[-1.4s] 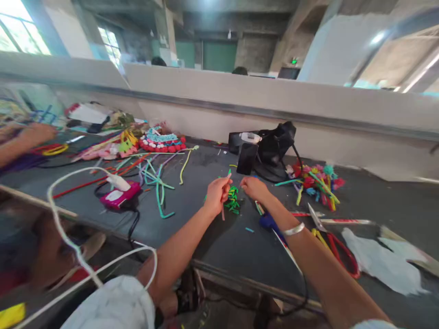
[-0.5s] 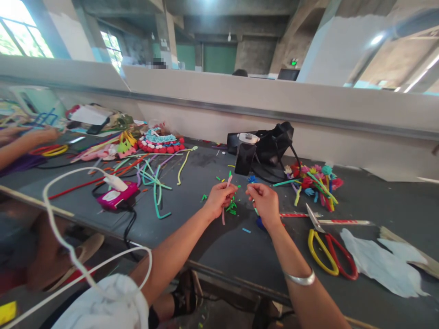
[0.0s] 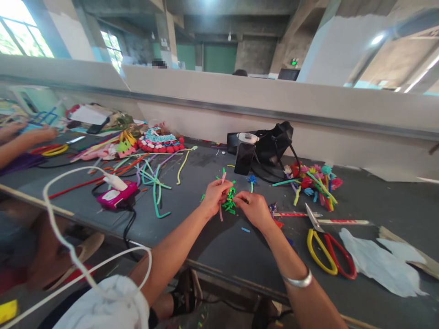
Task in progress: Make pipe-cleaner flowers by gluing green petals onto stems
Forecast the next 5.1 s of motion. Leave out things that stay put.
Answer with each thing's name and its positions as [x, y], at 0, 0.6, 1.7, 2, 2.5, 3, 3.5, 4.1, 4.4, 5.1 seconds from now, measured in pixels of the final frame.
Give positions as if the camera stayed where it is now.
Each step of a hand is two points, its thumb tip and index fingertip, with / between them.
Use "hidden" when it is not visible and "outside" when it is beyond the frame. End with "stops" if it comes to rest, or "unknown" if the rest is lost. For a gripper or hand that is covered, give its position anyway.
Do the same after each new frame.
pink pipe-cleaner stem with green petals: [222, 195] [221, 194] [221, 192] [225, 196] [226, 197] [226, 196] [228, 198] [233, 200] stops
left hand: [234, 185]/[227, 189] [234, 184]/[228, 188] [234, 184]/[228, 186] [239, 190]/[236, 192] [242, 192]/[237, 194] [239, 191]/[236, 193] [239, 184]/[240, 192] [243, 190]/[246, 195] stops
right hand: [235, 199]/[235, 205] [244, 193]/[244, 197] [251, 189]/[249, 190] [243, 193]/[238, 187] [264, 183]/[261, 186] [248, 192]/[242, 185] [248, 191]/[245, 192] [252, 187]/[251, 186] stops

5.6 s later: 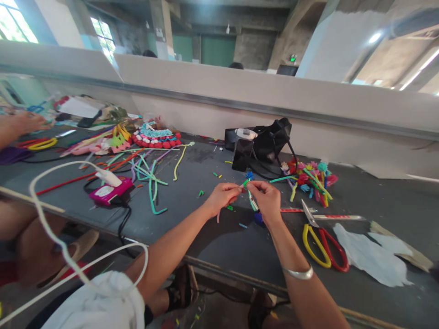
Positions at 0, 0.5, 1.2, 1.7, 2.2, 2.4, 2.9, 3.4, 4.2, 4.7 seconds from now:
pink pipe-cleaner stem with green petals: [232, 196] [232, 196] [231, 195] [232, 195] [231, 195] [230, 195] [227, 193] [225, 192] stops
small green pipe-cleaner petal: [246, 183] [246, 183] [245, 183] [246, 183] [242, 179] [244, 179] [237, 172] [233, 169] stops
left hand: [244, 188]/[247, 194] [245, 189]/[247, 196] [243, 187]/[245, 194] [245, 189]/[246, 196] [239, 185]/[242, 191] [240, 186]/[242, 192] [235, 178]/[236, 188] [232, 177]/[232, 182] stops
right hand: [249, 184]/[248, 185] [249, 184]/[247, 185] [250, 184]/[248, 183] [249, 184]/[247, 186] [248, 184]/[246, 181] [244, 185]/[242, 185] [271, 178]/[269, 189] [259, 183]/[259, 180] [292, 171]/[286, 173] [255, 184]/[257, 183]

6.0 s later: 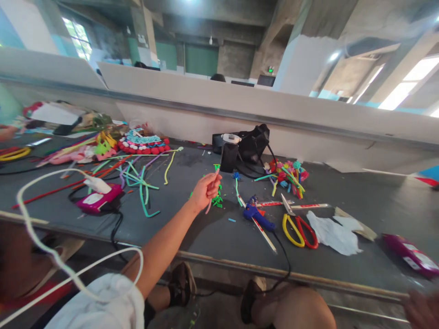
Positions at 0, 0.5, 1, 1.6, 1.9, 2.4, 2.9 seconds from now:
pink pipe-cleaner stem with green petals: [213, 188] [215, 189] [216, 192] [218, 193] [219, 194] [221, 195] [233, 202]
blue hot glue gun: [255, 213] [255, 213] [255, 213] [254, 209] [277, 200] [266, 199] [261, 191]
long red and white wrapper strip: [264, 233] [264, 233] [264, 233] [264, 233] [264, 233] [264, 233] [242, 217]
small green pipe-cleaner petal: [217, 167] [220, 168] [224, 172] [228, 175] [230, 176] [228, 175] [236, 179]
left hand: [217, 176]/[220, 179] [220, 178]/[223, 181] [224, 180]/[226, 184] [227, 183]/[227, 187] [229, 184]/[228, 189] [232, 187]/[233, 187] [247, 200]/[245, 195]

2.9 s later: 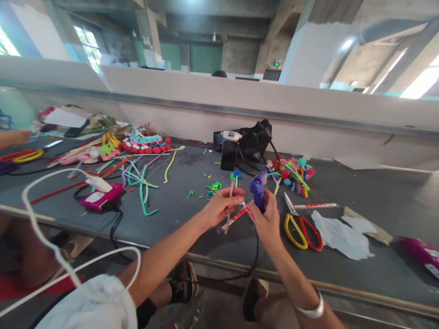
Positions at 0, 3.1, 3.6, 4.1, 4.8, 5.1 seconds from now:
pink pipe-cleaner stem with green petals: [230, 201] [219, 212] [218, 213] [218, 213] [222, 212] [224, 202]
blue hot glue gun: [259, 190] [226, 188] [228, 188] [226, 189] [236, 189] [260, 192]
scissors with red and yellow handles: [299, 226] [299, 226] [299, 226] [308, 229] [313, 231] [313, 231]
large white tissue: [342, 237] hidden [359, 229] stops
small green pipe-cleaner petal: [233, 177] hidden hidden hidden hidden [220, 178]
left hand: [243, 199]/[243, 194] [230, 189]/[220, 196] [231, 190]/[221, 196] [230, 190]/[222, 196] [238, 198]/[238, 197] [233, 193]/[236, 192]

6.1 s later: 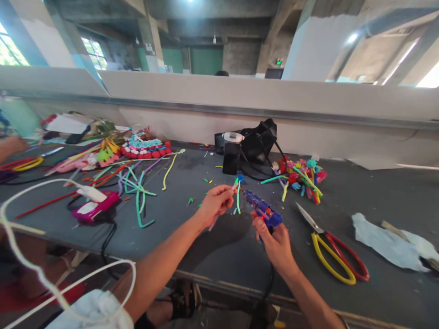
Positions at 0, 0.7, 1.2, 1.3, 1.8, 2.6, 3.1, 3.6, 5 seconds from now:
pink pipe-cleaner stem with green petals: [224, 202] [224, 202] [224, 202] [224, 202] [225, 202] [225, 201] [224, 202] [224, 207] [216, 194]
blue hot glue gun: [265, 211] [265, 214] [265, 214] [266, 214] [266, 214] [273, 214] [268, 216] [265, 214] [244, 221]
small green pipe-cleaner petal: [237, 182] [239, 186] [239, 188] [239, 188] [240, 188] [239, 187] [239, 185] [241, 188] [223, 172]
left hand: [237, 191]/[238, 194] [235, 192]/[237, 197] [236, 194]/[237, 199] [236, 194]/[237, 199] [236, 194]/[237, 199] [234, 194]/[235, 199] [234, 194]/[235, 198] [235, 196]/[236, 202] [222, 182]/[224, 186]
right hand: [257, 219]/[253, 216] [258, 220]/[254, 225] [257, 220]/[255, 228] [257, 219]/[256, 230] [257, 219]/[258, 230] [261, 219]/[257, 219] [256, 220]/[252, 217] [255, 219]/[251, 218] [246, 227]/[252, 221]

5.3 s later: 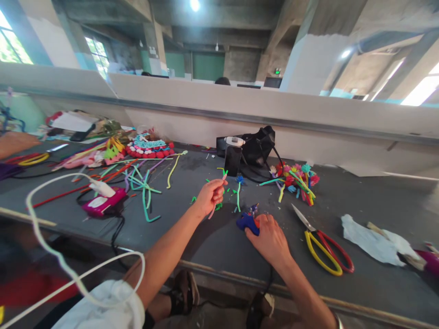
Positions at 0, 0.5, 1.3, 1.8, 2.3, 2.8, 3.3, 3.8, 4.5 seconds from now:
pink pipe-cleaner stem with green petals: [219, 193] [215, 192] [223, 201] [231, 204] [227, 204] [229, 206] [233, 208] stops
small green pipe-cleaner petal: [225, 173] [221, 171] [235, 181] [242, 185] [233, 181] [241, 186] [248, 196] stops
small green pipe-cleaner petal: hidden hidden [237, 198] [242, 198] [246, 198] [250, 198] stops
left hand: [224, 182]/[226, 185] [221, 181]/[223, 183] [233, 189]/[235, 192] [242, 195]/[238, 199] [243, 198]/[236, 202] [240, 193]/[241, 200] [246, 199]/[244, 205] stops
right hand: [250, 227]/[256, 223] [249, 200]/[247, 199] [237, 200]/[237, 203] [241, 200]/[241, 204] [244, 201]/[244, 198] [253, 198]/[253, 199] stops

